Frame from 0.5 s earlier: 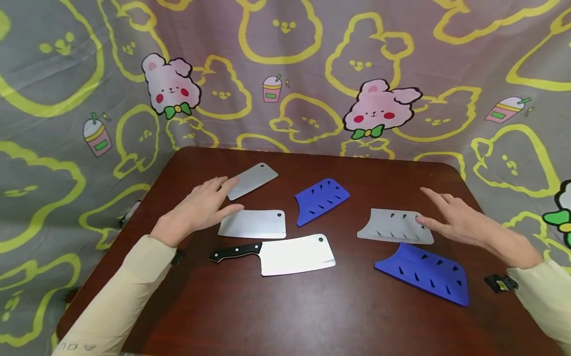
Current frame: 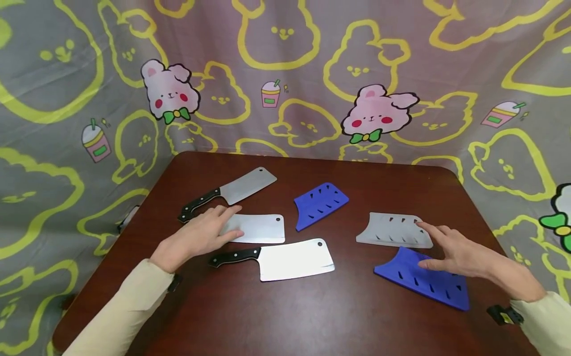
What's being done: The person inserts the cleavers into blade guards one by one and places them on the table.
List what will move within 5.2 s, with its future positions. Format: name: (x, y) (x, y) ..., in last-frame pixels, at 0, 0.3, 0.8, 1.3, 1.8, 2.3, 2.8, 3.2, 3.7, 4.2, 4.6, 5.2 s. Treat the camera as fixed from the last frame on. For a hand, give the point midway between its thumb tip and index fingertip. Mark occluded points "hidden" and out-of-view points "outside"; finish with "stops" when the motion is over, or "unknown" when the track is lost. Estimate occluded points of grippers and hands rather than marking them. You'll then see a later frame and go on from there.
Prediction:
steel cleaver with black handle: (282, 261) (282, 261) (282, 259) (282, 255) (284, 219) (292, 193) (292, 183) (291, 179) (292, 177) (295, 176) (292, 175) (289, 173)
blue slotted blade guard: (424, 278) (424, 278) (421, 276) (415, 259) (422, 225) (431, 196) (421, 190) (409, 189) (406, 188) (406, 188) (408, 186) (401, 187)
left hand: (240, 222) (247, 239) (244, 262) (240, 247) (240, 221) (248, 198) (249, 192) (247, 190) (249, 187) stops
right hand: (418, 245) (420, 264) (429, 274) (433, 263) (438, 220) (456, 170) (456, 164) (442, 163) (443, 163) (443, 162) (447, 161) (437, 162)

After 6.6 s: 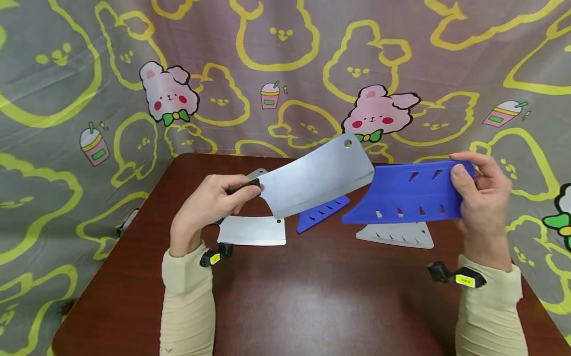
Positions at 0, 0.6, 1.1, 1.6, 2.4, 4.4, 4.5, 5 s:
steel cleaver with black handle: (298, 185) (303, 183) (308, 180) (305, 184) (305, 191) (318, 228) (319, 225) (313, 221)
blue slotted blade guard: (413, 192) (415, 190) (421, 187) (415, 189) (417, 195) (427, 208) (425, 206) (408, 203)
left hand: (252, 197) (259, 197) (265, 195) (262, 197) (263, 203) (278, 228) (279, 228) (274, 223)
right hand: (455, 162) (460, 159) (470, 158) (462, 159) (457, 164) (466, 170) (462, 169) (447, 166)

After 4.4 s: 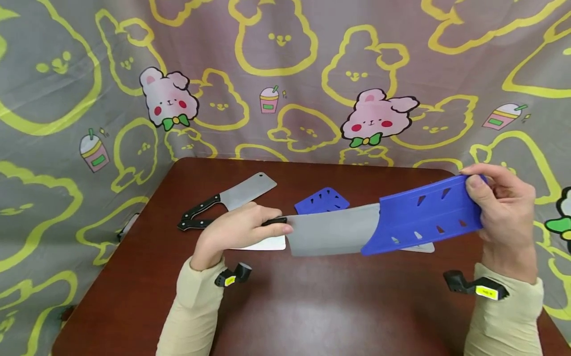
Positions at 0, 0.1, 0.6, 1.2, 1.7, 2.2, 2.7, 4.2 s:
steel cleaver with black handle: (317, 232) (317, 229) (312, 226) (307, 226) (306, 227) (311, 227) (308, 228) (308, 267)
blue slotted blade guard: (426, 213) (423, 210) (406, 207) (401, 209) (356, 224) (360, 224) (357, 226) (345, 277)
left hand: (276, 233) (278, 233) (273, 227) (268, 229) (289, 234) (293, 236) (290, 237) (304, 262)
right hand: (464, 175) (461, 173) (445, 170) (439, 174) (393, 192) (394, 190) (385, 194) (360, 262)

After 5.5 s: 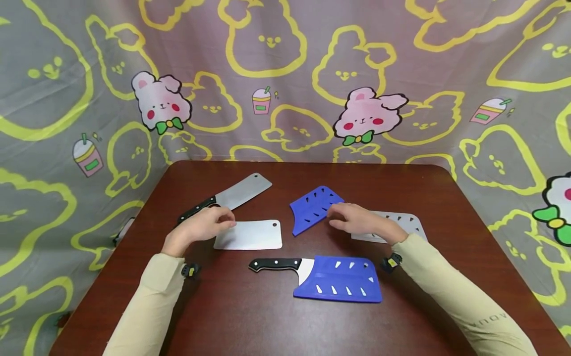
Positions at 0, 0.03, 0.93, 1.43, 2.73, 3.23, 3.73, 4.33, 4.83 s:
blue slotted blade guard: (315, 209) (315, 209) (319, 209) (314, 222) (311, 228) (314, 222) stops
left hand: (233, 224) (232, 224) (223, 222) (222, 226) (220, 230) (210, 236) (209, 240) stops
right hand: (329, 222) (328, 222) (321, 218) (320, 226) (314, 224) (322, 216) stops

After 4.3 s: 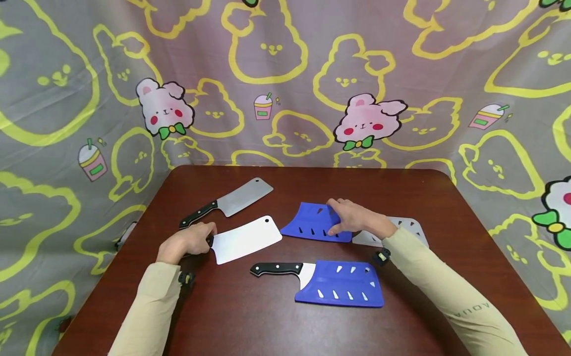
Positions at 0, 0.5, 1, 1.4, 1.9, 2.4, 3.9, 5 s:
steel cleaver with black handle: (237, 242) (238, 242) (238, 241) (238, 241) (239, 224) (251, 209) (272, 194) (278, 192)
blue slotted blade guard: (319, 222) (318, 222) (319, 223) (320, 224) (331, 210) (350, 200) (376, 188) (374, 190)
left hand: (210, 243) (210, 244) (210, 243) (208, 244) (217, 233) (231, 218) (241, 208) (247, 207)
right hand: (327, 220) (327, 221) (328, 220) (327, 217) (338, 202) (365, 181) (407, 163) (405, 166)

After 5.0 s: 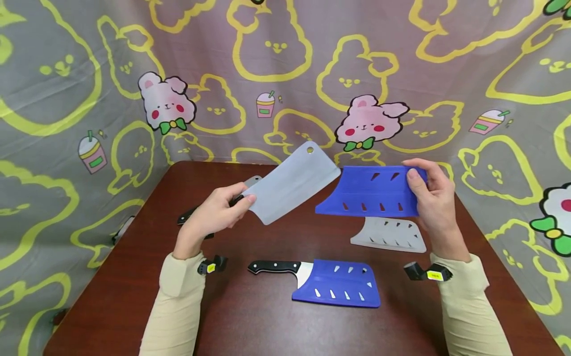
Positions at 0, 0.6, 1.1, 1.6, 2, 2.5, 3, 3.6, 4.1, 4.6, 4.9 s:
steel cleaver with black handle: (279, 190) (288, 198) (286, 192) (284, 190) (292, 202) (290, 234) (295, 234) (295, 232) (294, 233) (293, 230) (297, 229)
blue slotted blade guard: (376, 191) (379, 191) (380, 191) (380, 192) (388, 197) (379, 214) (382, 212) (370, 214) (341, 224) (339, 226) (344, 226)
left hand: (248, 204) (255, 210) (252, 207) (252, 206) (258, 217) (261, 239) (270, 236) (272, 235) (290, 238) (296, 239) (300, 239)
right hand: (407, 167) (412, 167) (415, 167) (416, 168) (422, 169) (408, 180) (410, 181) (397, 182) (362, 194) stops

